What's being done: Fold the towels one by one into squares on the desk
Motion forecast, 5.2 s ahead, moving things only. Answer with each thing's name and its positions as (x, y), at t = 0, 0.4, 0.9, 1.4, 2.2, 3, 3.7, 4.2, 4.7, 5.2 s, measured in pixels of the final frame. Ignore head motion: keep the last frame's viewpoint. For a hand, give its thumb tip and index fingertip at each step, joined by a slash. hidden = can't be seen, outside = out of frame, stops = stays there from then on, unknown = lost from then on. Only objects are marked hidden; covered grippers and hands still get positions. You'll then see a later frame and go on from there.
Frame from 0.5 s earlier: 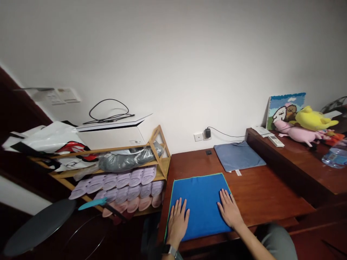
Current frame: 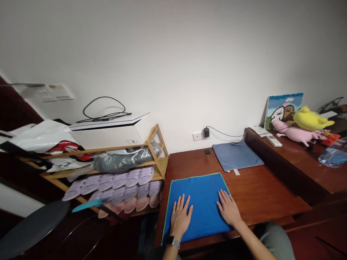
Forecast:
left hand: (191, 204)/(188, 194) (198, 187)/(196, 179) (190, 188)/(187, 179) (180, 189)/(177, 181) (192, 184)/(189, 177) (205, 190)/(203, 180) (181, 201)/(179, 190) (200, 186)/(198, 178) (200, 185)/(197, 177) (190, 185)/(189, 177)
right hand: (216, 199)/(218, 190) (214, 183)/(216, 175) stops

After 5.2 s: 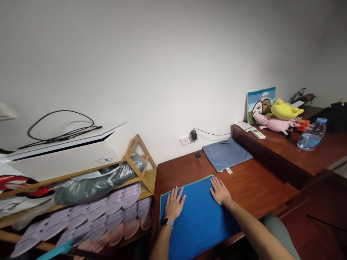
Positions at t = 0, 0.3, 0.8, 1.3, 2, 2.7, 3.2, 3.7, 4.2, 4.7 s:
left hand: (184, 196)/(182, 187) (182, 196)/(180, 188) (209, 189)/(205, 181) (207, 189)/(206, 181) (210, 184)/(207, 178) (172, 193)/(171, 188) (177, 203)/(173, 194) (177, 206)/(173, 197) (195, 207)/(192, 196) (215, 201)/(212, 190)
right hand: (210, 188)/(211, 178) (210, 188)/(211, 178) (210, 188)/(211, 179) (210, 184)/(210, 175) (211, 185)/(210, 177) (210, 185)/(211, 177) (210, 185)/(211, 177) (210, 185)/(211, 177) (214, 200)/(214, 190) (215, 200)/(214, 189)

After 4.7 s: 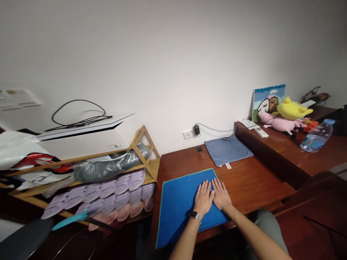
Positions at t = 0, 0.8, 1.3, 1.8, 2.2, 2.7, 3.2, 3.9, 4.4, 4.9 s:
blue towel with green trim: (191, 204) (191, 204) (191, 204) (191, 204) (191, 204) (191, 204) (191, 204) (191, 204) (193, 206) (200, 207)
left hand: (211, 192)/(210, 182) (172, 203)/(168, 193) (198, 206)/(195, 193) (173, 217)/(168, 205) (174, 217)/(170, 205) (188, 216)/(189, 203) (190, 215)/(189, 202) (181, 228)/(179, 214) (166, 248)/(170, 237) unknown

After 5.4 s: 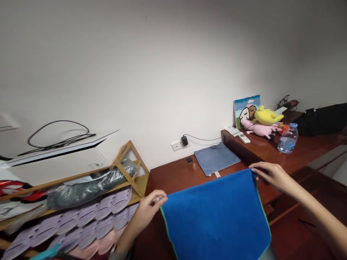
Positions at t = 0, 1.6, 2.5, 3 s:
blue towel with green trim: (214, 220) (214, 155) (226, 194) (234, 205)
gray-blue towel: (216, 159) (215, 158) (219, 164) (215, 173)
left hand: (165, 197)/(165, 199) (205, 173)/(207, 172) (174, 209)/(175, 207) (165, 219)/(166, 215)
right hand: (252, 170)/(249, 169) (221, 159)/(224, 161) (242, 212)/(242, 218) (253, 221)/(252, 221)

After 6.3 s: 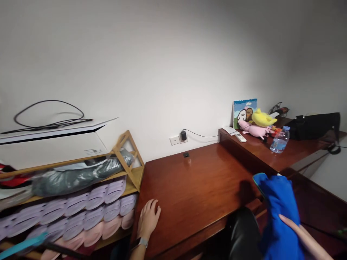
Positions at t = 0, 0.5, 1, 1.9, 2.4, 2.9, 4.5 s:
long royal blue towel: (282, 213) (165, 153) (159, 159) (160, 160) (149, 143) (192, 182) (181, 204)
bundle of blue towels: (262, 183) (163, 159) (161, 163) stops
left hand: (157, 206)/(158, 200) (155, 210)/(157, 203) (155, 211)/(157, 203) (154, 217)/(157, 206) (154, 214)/(156, 204) (155, 210)/(157, 203) (167, 237)/(172, 228)
right hand: (268, 210)/(266, 206) (169, 164)/(168, 167) (180, 182)/(181, 182) (169, 158)/(170, 157) (167, 126)/(170, 124) (223, 171)/(227, 172) (168, 247)/(156, 246)

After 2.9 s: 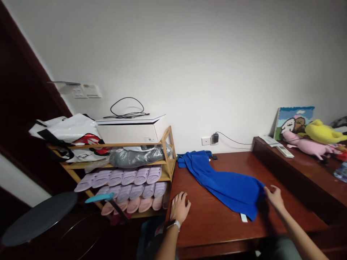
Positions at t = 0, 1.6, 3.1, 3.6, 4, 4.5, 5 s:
long royal blue towel: (228, 186) (220, 204) (218, 245) (225, 190) (221, 179) (221, 200) (224, 209)
left hand: (186, 202)/(187, 195) (206, 233)/(206, 225) (144, 206)/(139, 208) (172, 154)/(168, 157) (170, 190)/(168, 191) (175, 222)/(177, 223) (179, 226)/(176, 234)
right hand: (262, 185)/(267, 187) (210, 243)/(199, 236) outside/(308, 258) (288, 177)/(288, 177) (278, 195)/(276, 194) (281, 219)/(279, 219) (275, 212)/(272, 212)

